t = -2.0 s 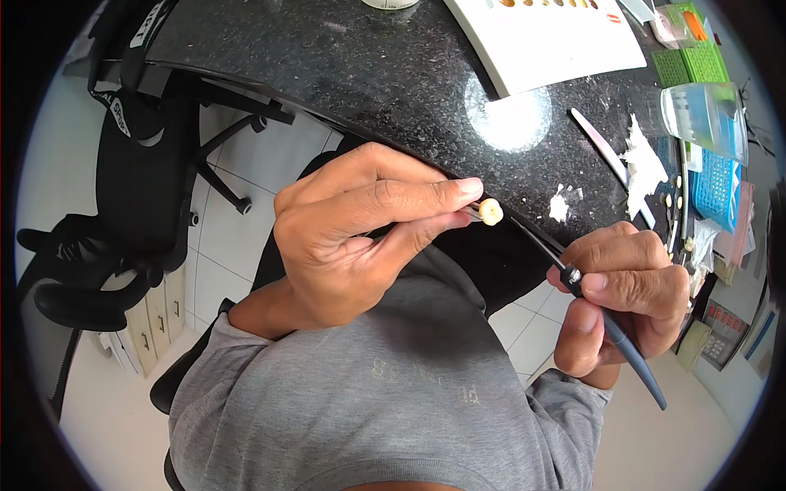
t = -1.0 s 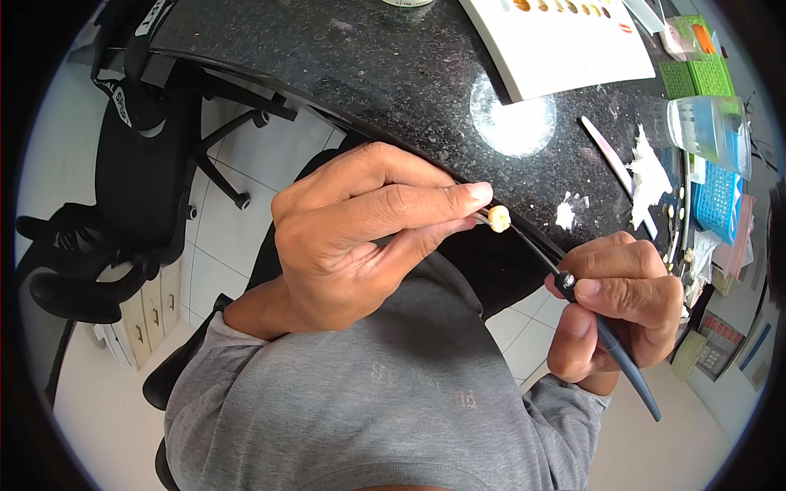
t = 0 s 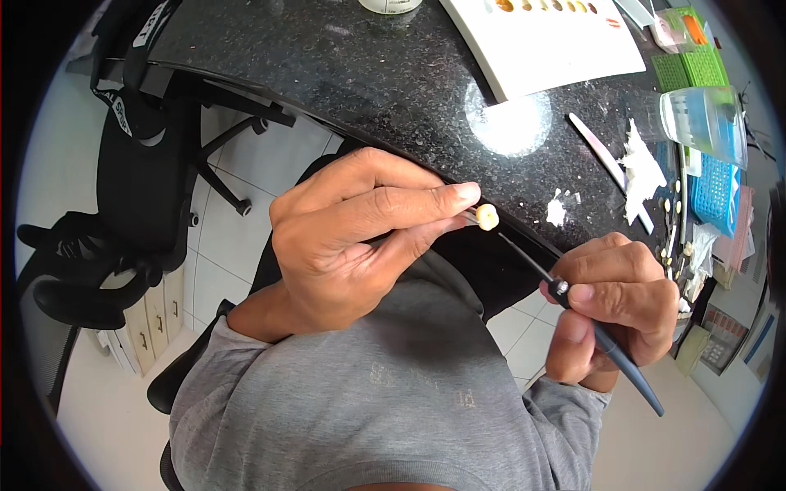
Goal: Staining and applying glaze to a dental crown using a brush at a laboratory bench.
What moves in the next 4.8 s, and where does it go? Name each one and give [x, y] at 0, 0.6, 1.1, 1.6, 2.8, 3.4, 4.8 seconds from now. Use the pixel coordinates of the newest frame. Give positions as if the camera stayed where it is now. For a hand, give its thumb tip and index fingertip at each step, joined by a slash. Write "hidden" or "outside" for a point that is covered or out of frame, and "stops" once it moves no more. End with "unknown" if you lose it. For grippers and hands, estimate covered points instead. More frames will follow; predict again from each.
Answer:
dark-handled fine brush: [580, 311] [652, 310] [658, 323] [618, 327] [515, 315] [513, 315] [658, 26]
metal locking forceps: [468, 216] [467, 248] [461, 247] [462, 246] [463, 247] [461, 246] hidden
ivory dental crown: [486, 217] [436, 186] [429, 184] [427, 177] [436, 185] [437, 185] [418, 252]
left hand: [448, 210]/[465, 195] [445, 201]/[461, 194] [441, 196]/[458, 192] [438, 191]/[459, 185] [439, 206]/[461, 190] [440, 203]/[464, 190] [427, 248]/[452, 236]
right hand: [550, 290]/[587, 286] [639, 270]/[659, 255] [655, 287]/[669, 270] [587, 294]/[629, 282] [488, 292]/[514, 280] [483, 285]/[509, 277] outside/[598, 18]

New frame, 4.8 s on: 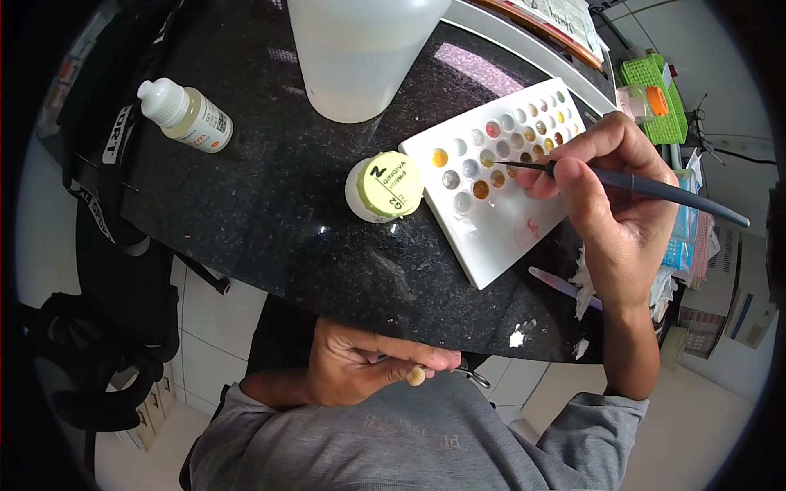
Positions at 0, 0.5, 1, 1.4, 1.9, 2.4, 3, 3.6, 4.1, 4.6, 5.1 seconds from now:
dark-handled fine brush: [620, 180] [619, 192] [616, 190] [656, 347] [493, 415] [492, 407] [488, 405] [492, 406] [483, 407] [485, 408] [492, 406]
ivory dental crown: [416, 376] [417, 375] [418, 376] [423, 355] [405, 338] [412, 339] [407, 341] [413, 338] [405, 340] [409, 339] [413, 341]
left hand: [422, 371]/[440, 362] [423, 370]/[440, 364] [425, 375]/[442, 362] [431, 354]/[448, 349] [418, 355]/[439, 342] stops
right hand: [563, 160]/[564, 170] [557, 172]/[561, 181] [558, 169]/[562, 178] [621, 340]/[623, 274] [471, 415]/[506, 396] [463, 407]/[498, 393] [463, 406]/[497, 391] [465, 410]/[497, 393] [464, 408]/[491, 396] [464, 405]/[488, 397] [467, 406]/[498, 394]

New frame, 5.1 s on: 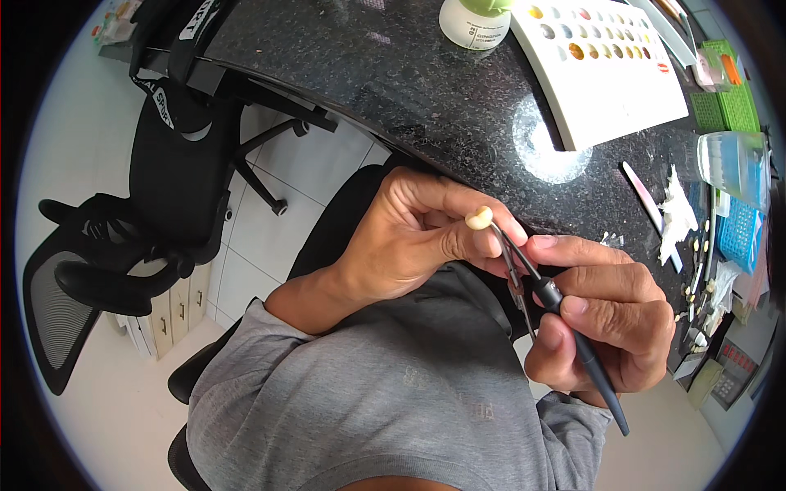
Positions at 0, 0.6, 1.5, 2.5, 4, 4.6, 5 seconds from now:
dark-handled fine brush: [564, 323] [563, 320] [720, 377] [727, 297] [605, 343] [602, 343] [701, 352]
metal locking forceps: [515, 280] [512, 280] [511, 263] [534, 327] [545, 320] [542, 319] [536, 306]
ivory dental crown: [479, 218] [477, 218] [521, 227] [566, 227] [561, 229] [559, 234] [569, 266]
left hand: [483, 239]/[510, 230] [481, 239]/[510, 228] [508, 237]/[526, 222] [550, 272]/[545, 247] [556, 281]/[552, 263] [557, 289]/[552, 266] [545, 285]/[555, 267]
right hand: [530, 320]/[576, 303] [530, 322]/[579, 303] [714, 368]/[731, 345] [717, 281]/[725, 281] [583, 342]/[616, 330] [577, 342]/[613, 326] [690, 352]/[722, 308]

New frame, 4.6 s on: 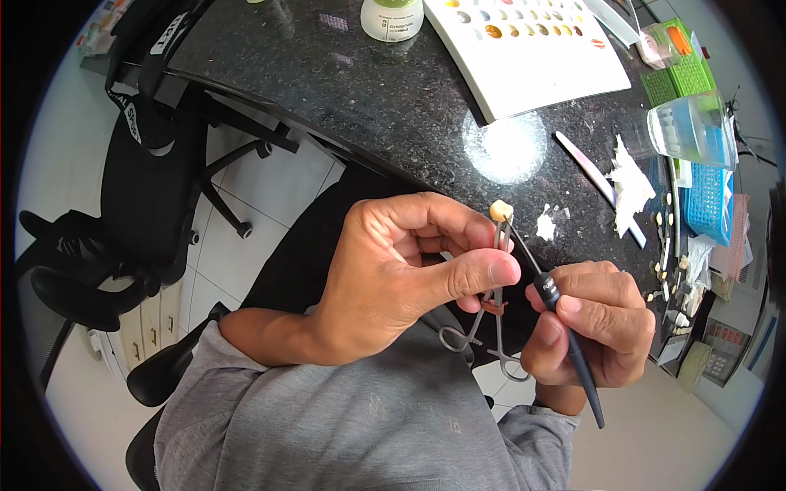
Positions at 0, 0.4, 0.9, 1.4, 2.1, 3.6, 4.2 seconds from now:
dark-handled fine brush: [564, 319] [684, 319] [684, 254] [654, 201] [661, 220] stops
metal locking forceps: [493, 302] [488, 292] [483, 305] [503, 344] [669, 361] [681, 330] [681, 331]
ivory dental crown: [501, 211] [519, 247] [518, 271] [502, 306] [707, 323] [686, 345] [685, 347]
left hand: [505, 267]/[498, 246] [496, 270]/[503, 249] [492, 279]/[505, 268] [504, 313]/[520, 308] [662, 382]/[678, 356] [676, 325]/[686, 327] [677, 325]/[686, 327]
right hand: [535, 323]/[573, 300] [671, 320]/[699, 270] [670, 258]/[690, 229] [660, 232]/[663, 229] [638, 402]/[630, 393] [711, 393]/[723, 381] [706, 392]/[719, 380]

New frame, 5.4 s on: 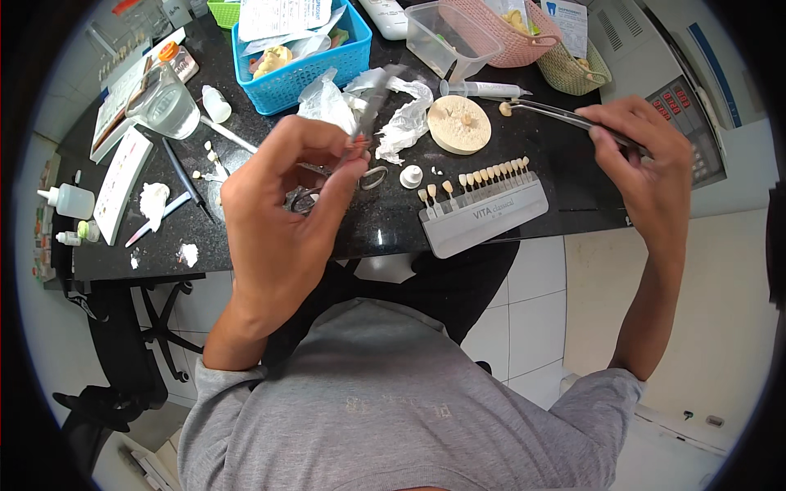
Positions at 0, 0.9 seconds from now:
metal locking forceps: [356, 145] [307, 176]
ivory dental crown: [506, 109] [459, 104]
long metal tweezers: [577, 120] [511, 90]
left hand: [354, 166]/[350, 157] [321, 186]/[302, 175]
right hand: [609, 135]/[593, 111] [539, 98]/[531, 86]

